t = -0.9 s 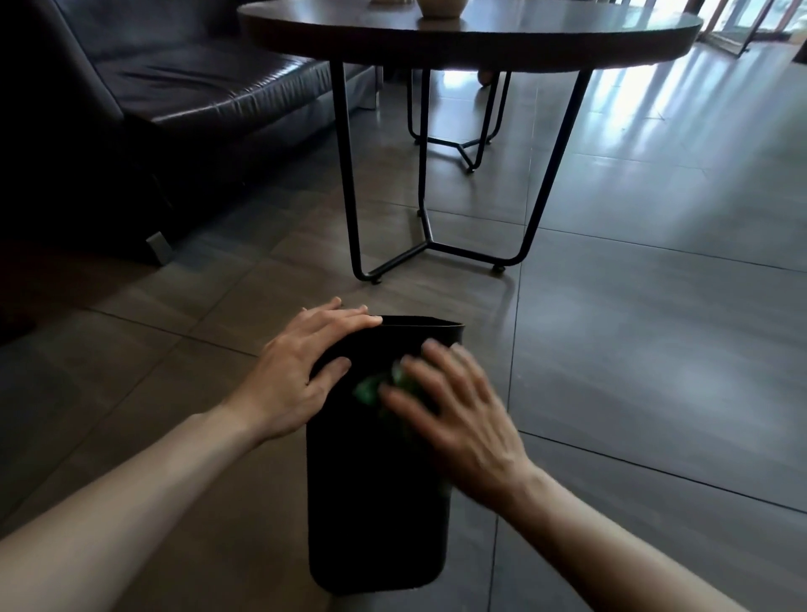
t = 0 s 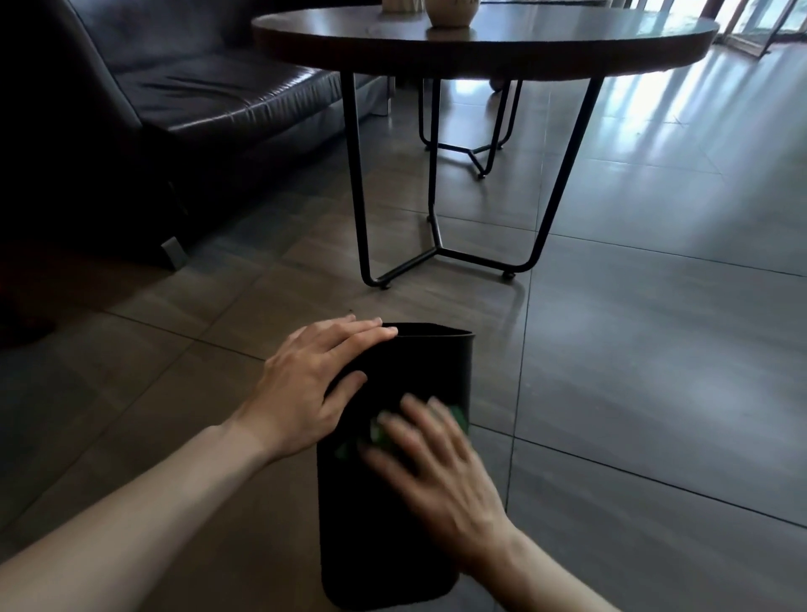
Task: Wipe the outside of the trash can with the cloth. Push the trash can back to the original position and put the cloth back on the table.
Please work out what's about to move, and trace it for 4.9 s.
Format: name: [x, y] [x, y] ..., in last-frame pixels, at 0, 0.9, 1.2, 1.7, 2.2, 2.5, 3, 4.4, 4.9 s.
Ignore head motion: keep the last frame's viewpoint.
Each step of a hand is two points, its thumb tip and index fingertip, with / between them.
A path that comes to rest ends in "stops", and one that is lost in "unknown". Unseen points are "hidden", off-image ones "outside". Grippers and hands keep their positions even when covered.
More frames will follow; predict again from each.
black trash can: [392, 464] [382, 467] [378, 472] [369, 460] [339, 466] [369, 446] [452, 388] [448, 400] [448, 400]
green cloth: [393, 432] [479, 389] [469, 452] [505, 440] [491, 444] [504, 431] [577, 403] [512, 306] [513, 305]
left hand: [362, 374]/[390, 327] [337, 386]/[365, 341] [343, 386]/[374, 348] [360, 378]/[352, 386] [251, 357]/[245, 335] [267, 333]/[282, 360] [378, 314]/[390, 330] [499, 313]/[503, 248] [500, 318]/[493, 290]
right hand: [388, 466]/[371, 439] [456, 378]/[457, 362] [482, 439]/[454, 427] [488, 429]/[491, 410] [460, 402]/[469, 400] [487, 401]/[486, 385] [562, 365]/[564, 353] [510, 330]/[519, 255] [518, 338]/[505, 292]

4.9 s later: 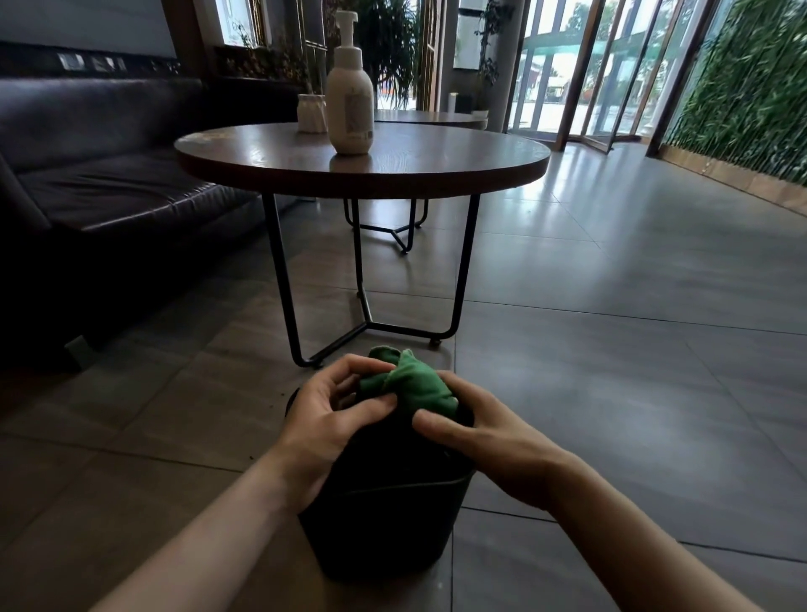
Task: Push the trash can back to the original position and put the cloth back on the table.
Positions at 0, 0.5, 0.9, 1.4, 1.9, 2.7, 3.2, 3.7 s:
green cloth: [407, 391] [398, 420] [396, 433] [390, 409] outside [462, 81] [475, 110] [469, 129]
left hand: [397, 404]/[392, 379] [404, 450]/[401, 380] [372, 459]/[388, 422] [355, 415]/[378, 386] outside [446, 89]/[452, 75] [488, 121]/[465, 103] [472, 139]/[457, 124]
right hand: [411, 422]/[403, 379] [415, 447]/[395, 397] [402, 455]/[392, 419] [419, 431]/[390, 374] outside [479, 82]/[461, 68] [480, 116]/[470, 113] [474, 138]/[468, 128]

